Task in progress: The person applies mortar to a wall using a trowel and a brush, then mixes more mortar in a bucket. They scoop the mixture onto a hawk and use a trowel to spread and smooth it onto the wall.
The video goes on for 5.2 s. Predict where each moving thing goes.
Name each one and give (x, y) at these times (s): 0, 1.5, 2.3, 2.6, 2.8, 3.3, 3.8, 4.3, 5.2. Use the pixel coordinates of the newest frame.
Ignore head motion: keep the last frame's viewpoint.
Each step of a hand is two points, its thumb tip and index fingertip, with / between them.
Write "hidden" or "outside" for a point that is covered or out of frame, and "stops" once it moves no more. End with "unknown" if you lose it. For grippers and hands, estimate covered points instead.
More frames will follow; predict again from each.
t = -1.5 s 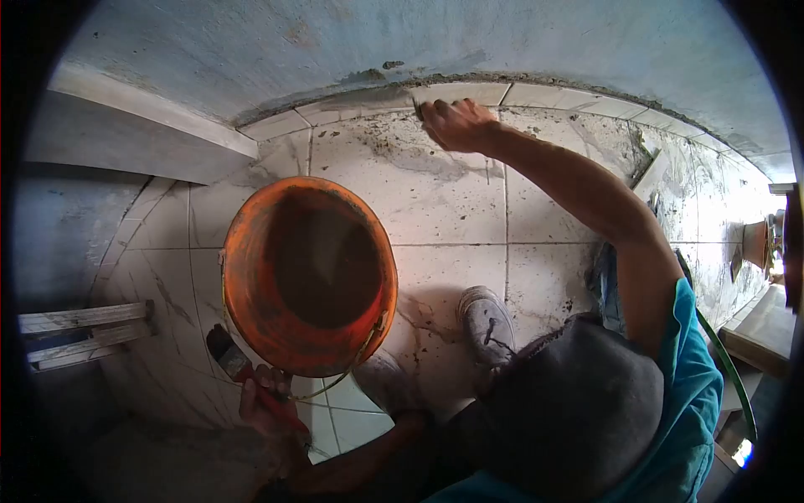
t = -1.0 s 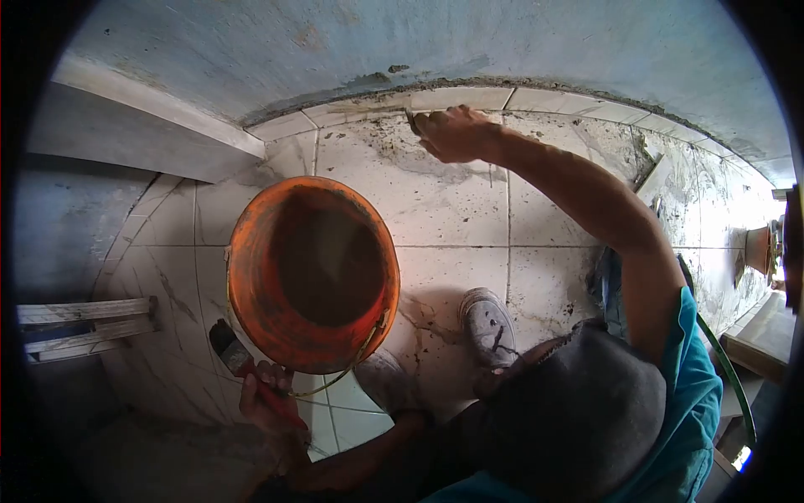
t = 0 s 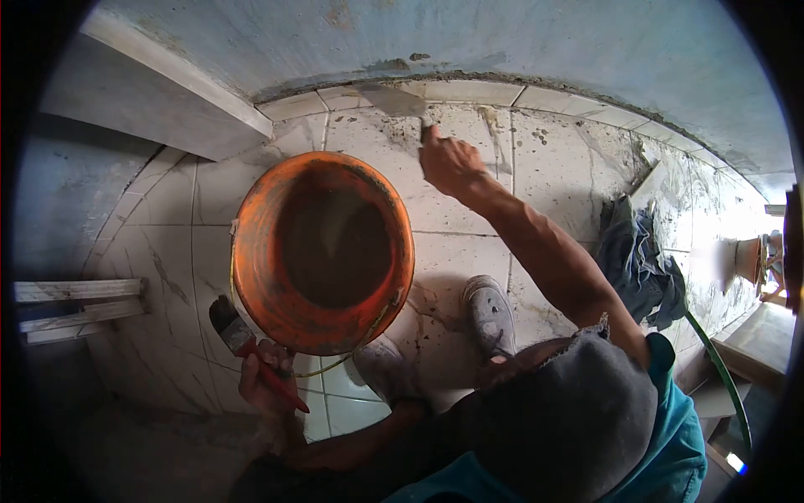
pointed trowel with wooden handle: (421, 114) (447, 130) (571, 137) (357, 111) (343, 103) (323, 120) (372, 102) (354, 104) (313, 149)
red-handled paintbrush: (250, 350) (235, 355) (229, 371) (229, 371) (229, 369) stops
left hand: (247, 356)/(263, 360) (233, 364)/(252, 365) (226, 379)/(246, 377) (228, 379)/(248, 377) (229, 378)/(249, 377) (226, 375)/(248, 376) (229, 380)/(251, 378) (231, 377)/(252, 374) (233, 372)/(250, 373)
right hand: (424, 148)/(438, 141) (454, 172)/(467, 159) (554, 168)/(567, 156) (377, 150)/(386, 130) (370, 142)/(375, 124) (334, 151)/(350, 134) (377, 134)/(395, 120) (356, 137)/(379, 131) (335, 178)/(346, 167)

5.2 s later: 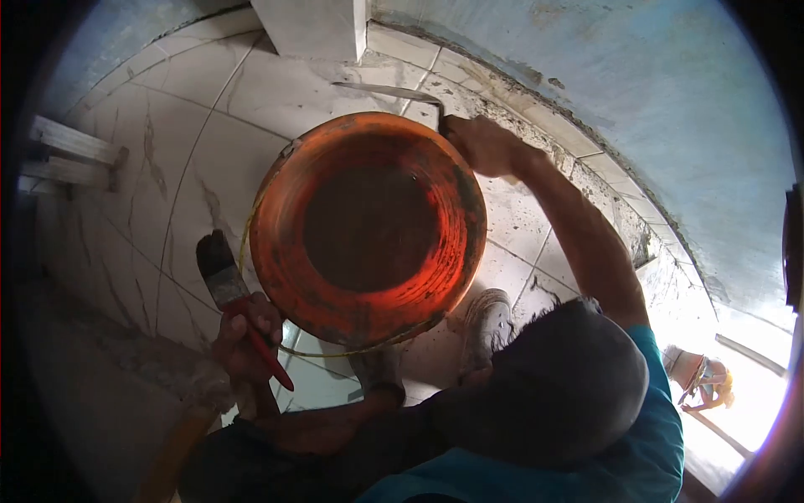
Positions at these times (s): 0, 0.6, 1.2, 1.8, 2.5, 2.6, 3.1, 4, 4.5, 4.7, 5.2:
pointed trowel with wooden handle: (433, 102) (429, 114) (466, 109) (454, 76) (459, 68) (464, 69) (466, 68) (466, 71) (492, 81) (536, 107) (613, 194)
right hand: (445, 142)/(453, 137) (443, 166)/(440, 150) (456, 130)/(469, 139) (454, 118)/(464, 99) (453, 96)/(466, 82) (455, 94)/(468, 80) (462, 95)/(478, 86) (456, 99)/(472, 97) (487, 104)/(501, 101) (533, 132)/(543, 129) (596, 253)/(601, 242)

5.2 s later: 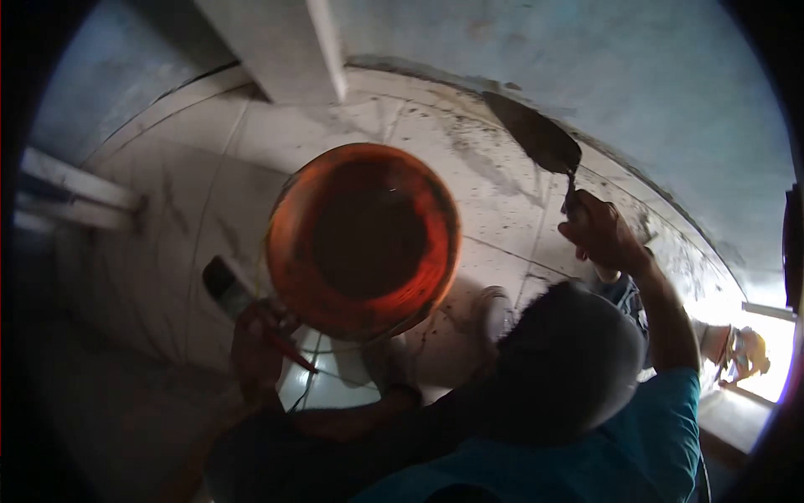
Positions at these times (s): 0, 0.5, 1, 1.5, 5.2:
pointed trowel with wooden handle: (568, 170) (496, 200) (414, 235) stops
red-handled paintbrush: (249, 314) (254, 300) (329, 275) (378, 186) (590, 164)
left hand: (246, 322)/(264, 324) (261, 310)/(281, 308) (289, 334)/(304, 328) outside/(203, 467) (229, 412)/(213, 379)
right hand: (562, 226)/(569, 217) (320, 294)/(273, 276) (346, 272)/(321, 260) (384, 195)/(365, 188) (566, 161)/(571, 152)

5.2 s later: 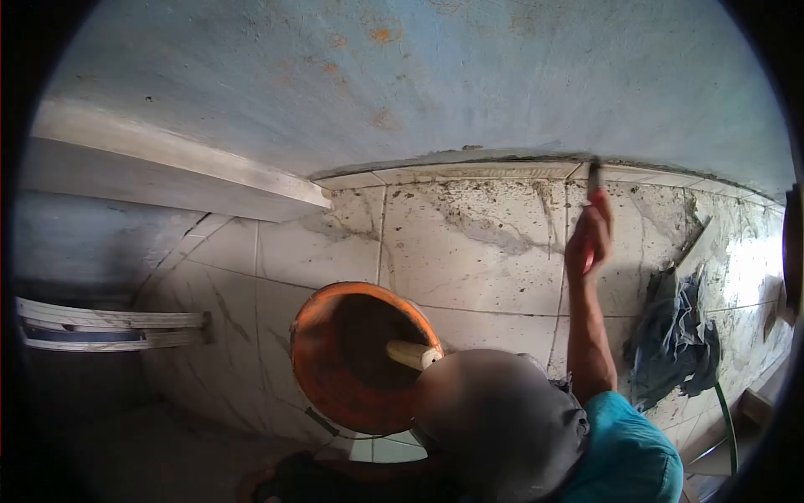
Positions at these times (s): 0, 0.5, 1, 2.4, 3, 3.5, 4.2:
red-handled paintbrush: (594, 201) (654, 209) (707, 219) hidden hidden hidden hidden

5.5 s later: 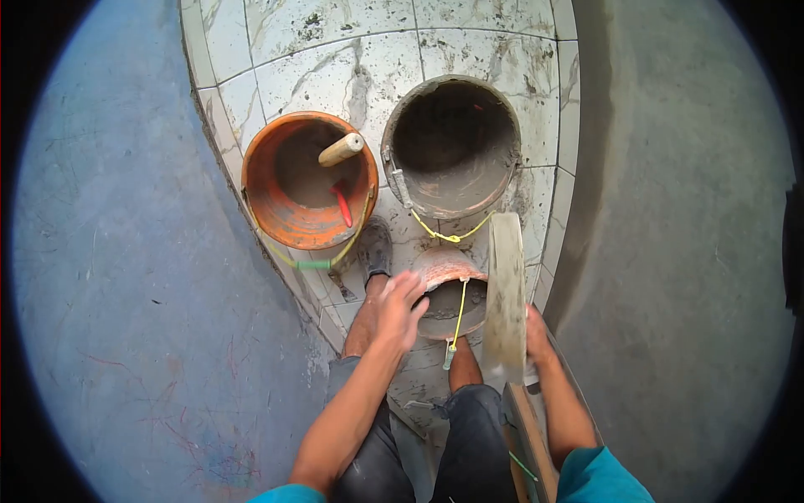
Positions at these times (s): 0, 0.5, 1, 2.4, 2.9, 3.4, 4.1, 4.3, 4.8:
pointed trowel with wooden handle: (334, 152) (334, 152) (334, 152) hidden hidden hidden (416, 373) (412, 369) (402, 359)
grey mortar-coated bucket with yellow handle: (451, 147) (457, 136) (427, 346) (394, 342) stops
rectangular steel plastering float: (505, 298) (514, 359) (534, 397) (400, 385) (409, 398) (401, 401) (416, 421) (426, 392) (464, 378)
left hand: (409, 272)/(404, 269) (441, 194)/(434, 191) (407, 422)/(401, 412) (406, 408)/(403, 392) (391, 417)/(406, 401) (378, 405)/(393, 396) (405, 429)/(414, 415) (408, 405)/(417, 397) (408, 386)/(397, 386)
right hand: (516, 313)/(504, 304) (524, 371)/(511, 363) (545, 415)/(533, 402) (423, 423)/(411, 411) (320, 258)/(317, 246) (343, 247)/(346, 227) (420, 400)/(421, 391) (434, 414)/(428, 406) (461, 402)/(464, 387)

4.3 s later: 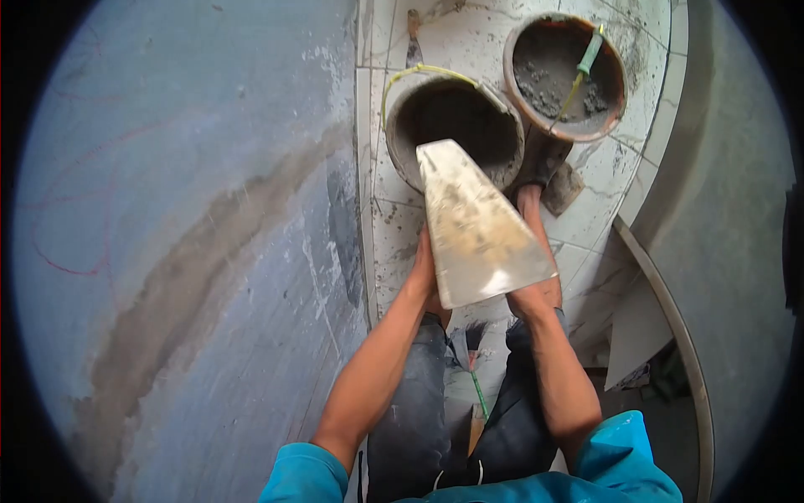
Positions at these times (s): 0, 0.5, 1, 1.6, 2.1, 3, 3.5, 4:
pointed trowel with wooden handle: (469, 181) (453, 179) (452, 169) (439, 165) (455, 194) (449, 202) (453, 203) (437, 230)
rectangular steel plastering float: (480, 226) (542, 239) (518, 214) (505, 165) (505, 166) (503, 167) (502, 169) (514, 177)
left hand: (443, 229)/(465, 223) (446, 216)/(425, 217) (455, 181)/(454, 187) (438, 192)/(434, 188) (454, 227)/(443, 218) (441, 239)/(438, 226) (452, 234)/(443, 229) (428, 259)/(431, 248)
right hand: (499, 247)/(487, 234) (532, 276)/(542, 251) (525, 241)/(530, 227) (509, 184)/(520, 168) (507, 183)/(518, 167) (506, 183)/(516, 167) (507, 182)/(517, 167) (521, 190)/(524, 178)

